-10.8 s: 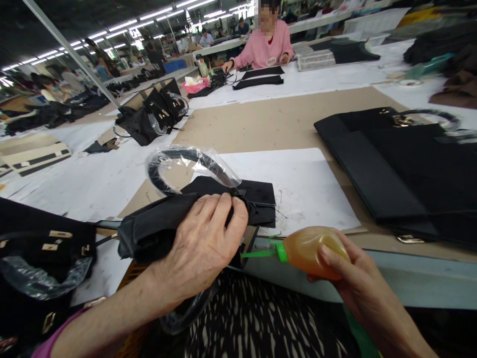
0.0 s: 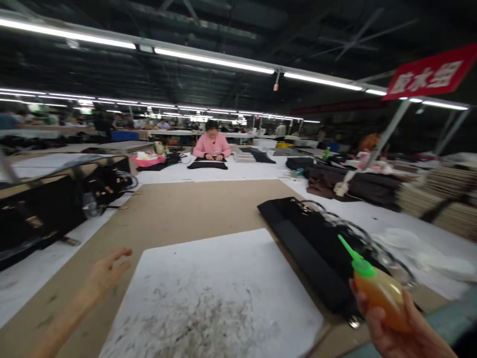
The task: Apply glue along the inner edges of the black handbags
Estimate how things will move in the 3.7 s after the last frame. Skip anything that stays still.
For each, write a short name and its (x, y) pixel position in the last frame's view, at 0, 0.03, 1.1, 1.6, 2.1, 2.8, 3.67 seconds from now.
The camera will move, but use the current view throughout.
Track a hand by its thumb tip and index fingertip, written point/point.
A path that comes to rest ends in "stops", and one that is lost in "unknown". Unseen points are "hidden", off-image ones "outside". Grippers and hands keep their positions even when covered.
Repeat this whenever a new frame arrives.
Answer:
amber glue bottle with green nozzle: (380, 296) (394, 302) outside (413, 287) (323, 230) (357, 256) (433, 357)
black handbag with plastic-wrapped handles: (328, 261) (328, 261) hidden (295, 260) (272, 284) (308, 312) (289, 309)
left hand: (131, 259)/(133, 253) (144, 261)/(145, 254) unknown
right hand: (383, 298)/(369, 280) (397, 307)/(382, 286) outside (423, 291)/(393, 271) (333, 229)/(315, 222) (365, 254)/(341, 244) outside/(412, 339)

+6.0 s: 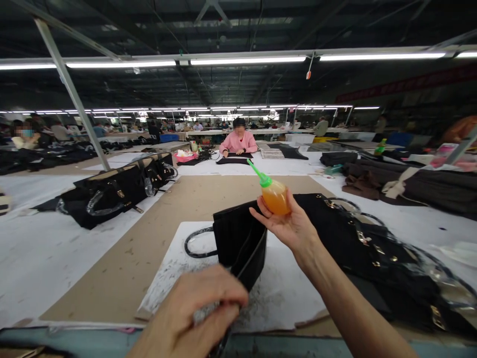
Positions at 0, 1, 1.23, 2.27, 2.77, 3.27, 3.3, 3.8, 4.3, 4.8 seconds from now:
amber glue bottle with green nozzle: (275, 197) (269, 205) (269, 206) (256, 197) (283, 213) (268, 206) (268, 205) (269, 206) (291, 216) (310, 245)
black handbag with plastic-wrapped handles: (240, 249) (204, 260) (208, 262) (212, 258) (230, 269) (215, 259) (217, 259) (216, 258) (220, 255) (210, 273)
left hand: (234, 282)/(253, 287) (146, 265)/(149, 257) (205, 226)/(202, 214) (212, 247)/(217, 244) (195, 229)/(201, 227) unknown
right hand: (285, 191)/(277, 190) (275, 192)/(269, 193) (277, 194)/(272, 195) (261, 185)/(252, 189) (285, 202)/(271, 206) (271, 193)/(259, 199) (272, 192)/(260, 198) (271, 191)/(262, 197) (299, 203)/(286, 204) (315, 232)/(302, 234)

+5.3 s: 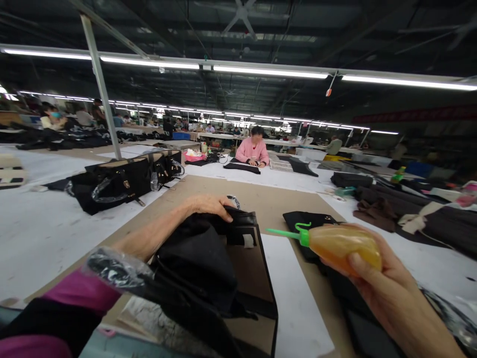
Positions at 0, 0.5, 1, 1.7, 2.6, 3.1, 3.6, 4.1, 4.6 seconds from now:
amber glue bottle with green nozzle: (343, 249) (327, 231) (330, 240) (330, 235) (333, 263) (331, 288) (334, 325) (335, 313) (307, 274)
black handbag with plastic-wrapped handles: (212, 278) (207, 282) (207, 287) (209, 284) (211, 290) (213, 285) (216, 280) (212, 289) (209, 287)
left hand: (231, 224)/(237, 224) (231, 229)/(237, 229) (231, 231)/(237, 231) (234, 231)/(239, 231) (236, 231)/(241, 231) (237, 232)/(243, 232) (239, 234)/(245, 233) (242, 226)/(247, 228) (222, 235)/(235, 233)
right hand: (345, 251)/(346, 227) (330, 238)/(335, 212) (332, 247)/(335, 219) (333, 241)/(336, 216) (334, 271)/(332, 239) (332, 298)/(327, 263) (334, 335)/(325, 298) (338, 312)/(332, 293) (311, 274)/(312, 266)

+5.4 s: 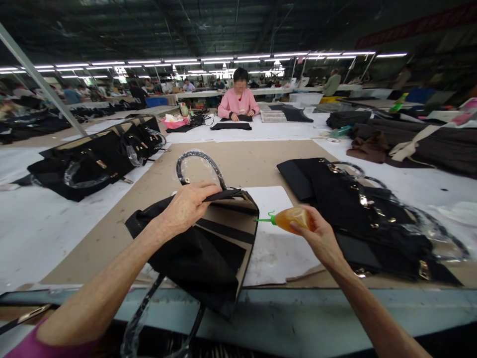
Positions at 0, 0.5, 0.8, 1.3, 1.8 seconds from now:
amber glue bottle with green nozzle: (291, 220) (293, 235) (291, 241) (290, 259) (290, 283)
left hand: (209, 199)/(224, 196) (211, 200)/(224, 199) (211, 200)/(224, 199) (215, 199)/(224, 200) (219, 199)/(224, 199)
right hand: (292, 221)/(296, 209) (295, 234)/(296, 225) (293, 240)/(293, 231) (292, 257)/(290, 246) (294, 281)/(289, 267)

